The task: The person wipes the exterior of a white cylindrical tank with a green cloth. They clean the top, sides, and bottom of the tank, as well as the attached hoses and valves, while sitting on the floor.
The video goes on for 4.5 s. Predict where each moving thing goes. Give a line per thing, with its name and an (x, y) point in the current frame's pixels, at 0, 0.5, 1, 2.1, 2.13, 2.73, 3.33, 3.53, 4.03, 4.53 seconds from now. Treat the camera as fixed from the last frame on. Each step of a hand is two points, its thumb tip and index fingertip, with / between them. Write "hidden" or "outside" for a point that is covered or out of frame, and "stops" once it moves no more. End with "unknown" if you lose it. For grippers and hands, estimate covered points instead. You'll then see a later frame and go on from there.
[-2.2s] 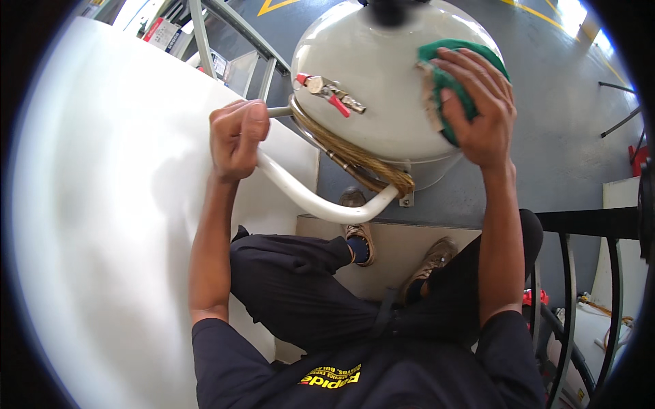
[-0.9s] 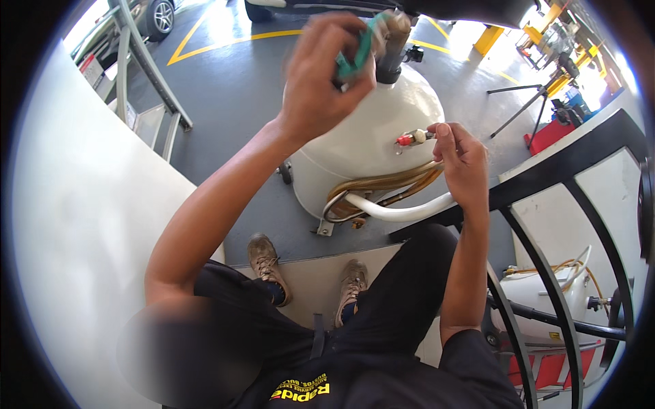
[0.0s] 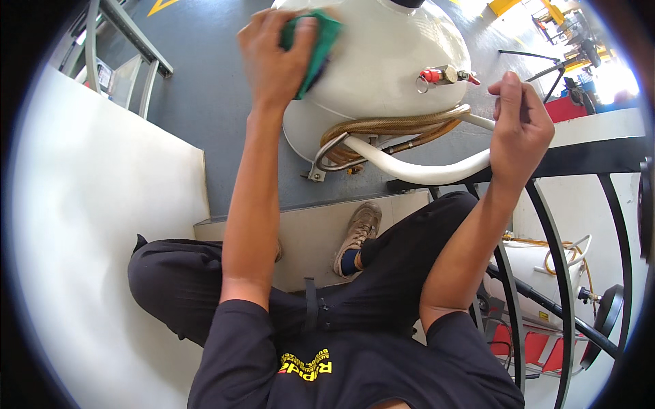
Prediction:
green, black and brown cleaning cloth: (312, 49) (409, 169) (468, 161) outside outside (292, 12) (307, 34) (348, 65) (326, 52) (308, 41)
left hand: (313, 27)/(308, 22) (406, 154)/(396, 143) (475, 166)/(455, 134) outside outside outside (325, 34)/(333, 9) (388, 85)/(396, 42) (352, 58)/(354, 27) (331, 37)/(323, 16)
right hand: (505, 75)/(489, 87) (547, 97)/(529, 94) (523, 62)/(515, 74) (489, 67)/(487, 85) (484, 66)/(483, 84) (471, 60)/(474, 79) (454, 59)/(458, 81) (449, 60)/(453, 79) (444, 59)/(453, 76) (444, 55)/(451, 73)

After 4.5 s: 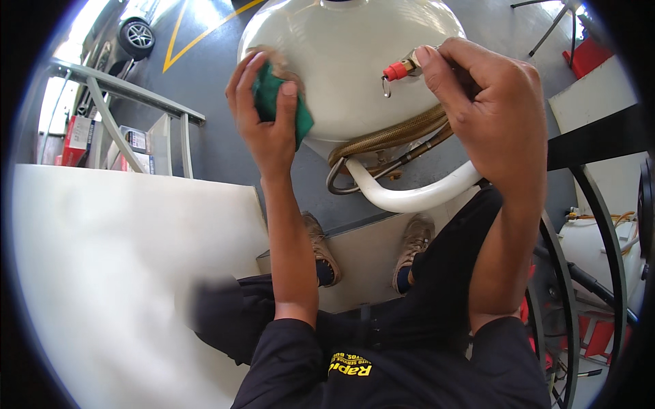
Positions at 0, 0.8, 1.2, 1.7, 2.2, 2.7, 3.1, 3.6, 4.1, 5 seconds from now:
green, black and brown cleaning cloth: (278, 94) (287, 95) (273, 79) (302, 82) (286, 77) (307, 87) (282, 93) (278, 91) (297, 70) (331, 54)
left hand: (299, 79)/(282, 60) (259, 82)/(264, 65) (304, 72)/(283, 41) (356, 90)/(360, 51) (335, 75)/(336, 48) (335, 76)/(319, 36) (305, 80)/(278, 47) (311, 83)/(296, 53) (337, 54)/(314, 36) (375, 60)/(382, 38)
right hand: (421, 56)/(442, 71) (419, 60)/(427, 80) (418, 62)/(427, 78) (417, 64)/(431, 77) (413, 65)/(424, 78) (409, 65)/(426, 72) (403, 66)/(420, 71) (395, 68)/(413, 75) (400, 72)/(416, 75) (407, 73)/(425, 90)

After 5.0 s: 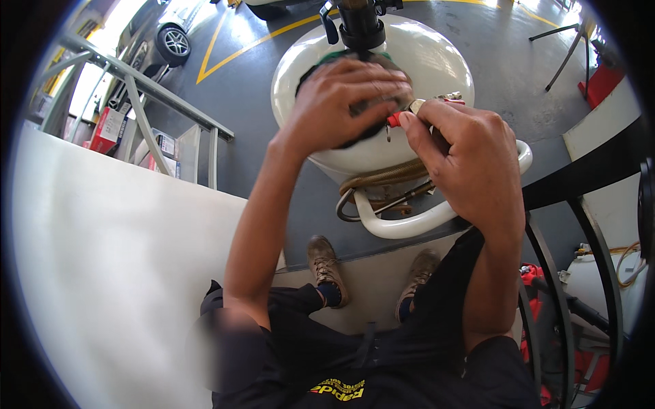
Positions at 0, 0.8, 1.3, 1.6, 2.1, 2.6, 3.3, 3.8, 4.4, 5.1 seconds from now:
green, black and brown cleaning cloth: (353, 94) (329, 83) (298, 84) (354, 124) (346, 114) (309, 106) (342, 131) (319, 118) (342, 125) (300, 110)
left hand: (390, 101)/(397, 81) (361, 83)/(363, 65) (308, 77)/(310, 58) (394, 142)/(401, 115) (390, 116)/(390, 86) (330, 100)/(335, 76) (376, 136)/(388, 115) (349, 116)/(354, 92) (368, 137)/(379, 112) (301, 110)/(314, 90)
right hand: (410, 116)/(427, 130) (403, 121)/(418, 128) (397, 124)/(413, 130) (405, 131)/(426, 144) (407, 130)/(432, 142) (406, 129)/(432, 141) (400, 132)/(427, 143) (399, 126)/(426, 136) (397, 131)/(422, 143) (387, 127)/(416, 142)

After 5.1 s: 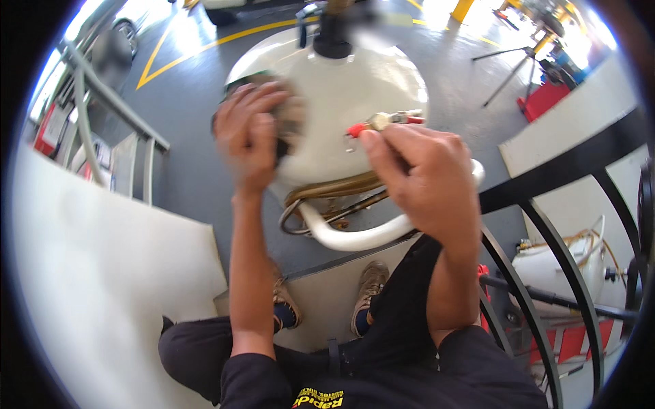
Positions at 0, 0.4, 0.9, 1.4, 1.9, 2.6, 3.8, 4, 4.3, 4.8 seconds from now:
green, black and brown cleaning cloth: (263, 115) (290, 123) (290, 124) (290, 125) (291, 125) (291, 125) hidden hidden (291, 125) (290, 124)
left hand: (264, 114)/(280, 94) (314, 134)/(325, 116) stops
right hand: (368, 135)/(391, 152) (356, 144)/(370, 153) (356, 143)/(369, 151) (354, 141)/(367, 150) (355, 142)/(369, 151) (355, 142)/(369, 152) (354, 141)/(367, 150) (353, 142)/(366, 151) (353, 142)/(366, 151) (351, 159)/(364, 161)

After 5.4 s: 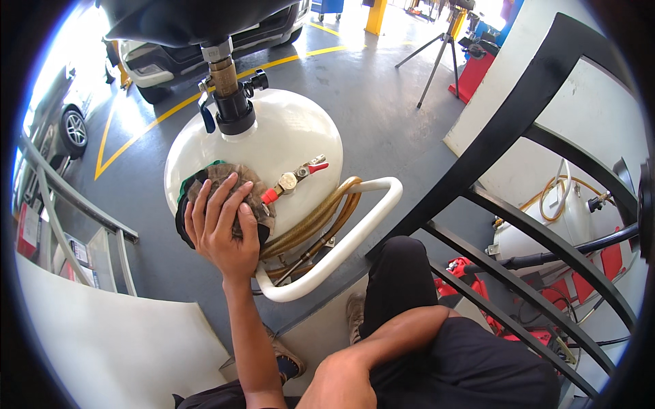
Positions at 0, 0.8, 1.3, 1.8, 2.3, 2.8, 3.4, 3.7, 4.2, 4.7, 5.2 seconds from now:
green, black and brown cleaning cloth: (224, 202) (225, 203) (223, 185) (228, 194) (226, 194) (233, 210) (217, 207) (222, 198) (228, 185) (204, 172) (191, 174)
left hand: (241, 206)/(247, 186) (251, 198)/(251, 179) (244, 190)/(232, 150) (256, 203)/(251, 159) (252, 208)/(252, 165) (264, 234)/(268, 193) (241, 228)/(241, 186) (249, 214)/(250, 172) (251, 204)/(261, 166) (215, 174)/(219, 137) (197, 180)/(202, 147)
right hand: outside (337, 400)/(319, 393) (411, 391)/(351, 404) (283, 221)/(314, 225) (280, 222)/(310, 228) (281, 220)/(310, 227) (279, 229)/(308, 234) (280, 223)/(308, 229) (278, 225)/(307, 229) (273, 229)/(302, 234) (272, 231)/(300, 234)

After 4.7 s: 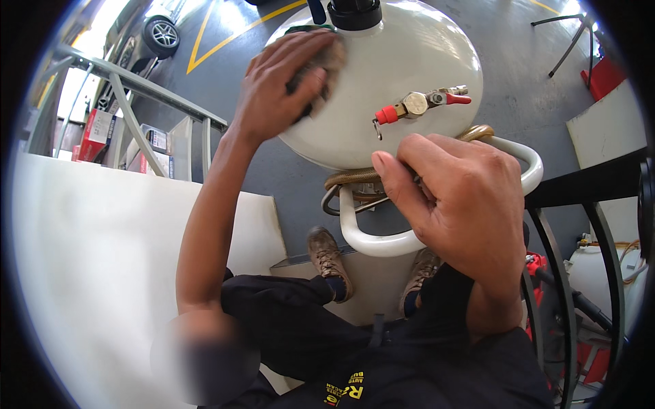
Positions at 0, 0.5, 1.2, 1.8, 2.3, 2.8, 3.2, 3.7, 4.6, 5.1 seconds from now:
green, black and brown cleaning cloth: (309, 70) (293, 70) (310, 72) (277, 68) (297, 72) (341, 85) (339, 77) (350, 70) (350, 70) (335, 77)
left hand: (324, 73)/(334, 33) (300, 77)/(310, 42) (321, 99)/(348, 64) (286, 84)/(297, 50) (318, 90)/(338, 58) (375, 113)/(400, 84) (373, 105)/(398, 80) (371, 79)/(392, 68) (388, 89)/(410, 79) (360, 107)/(384, 86)

